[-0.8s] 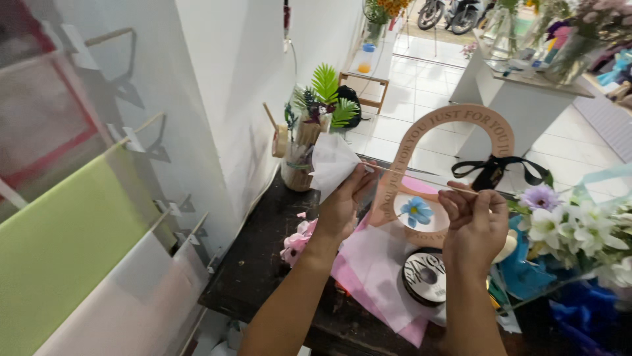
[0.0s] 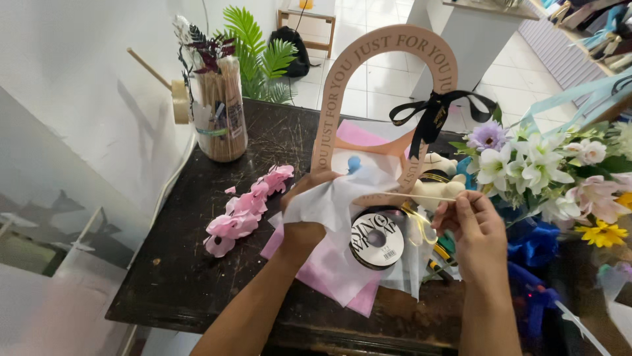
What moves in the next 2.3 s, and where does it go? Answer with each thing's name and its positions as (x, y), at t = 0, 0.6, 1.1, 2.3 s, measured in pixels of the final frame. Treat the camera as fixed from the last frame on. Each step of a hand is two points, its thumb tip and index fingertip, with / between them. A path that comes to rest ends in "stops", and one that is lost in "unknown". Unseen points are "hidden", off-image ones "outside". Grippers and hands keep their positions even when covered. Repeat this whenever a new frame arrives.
white tissue paper: (331, 200) (356, 217) (354, 224) (369, 232)
thin wooden skewer: (420, 197) (432, 211) (441, 223) hidden
left hand: (337, 190)/(347, 190) (374, 215)/(376, 209) (386, 224)/(387, 212) (395, 246)/(400, 228)
right hand: (464, 204)/(455, 204) (403, 225)/(411, 205) (415, 223)/(413, 222) (428, 212)/(416, 223)

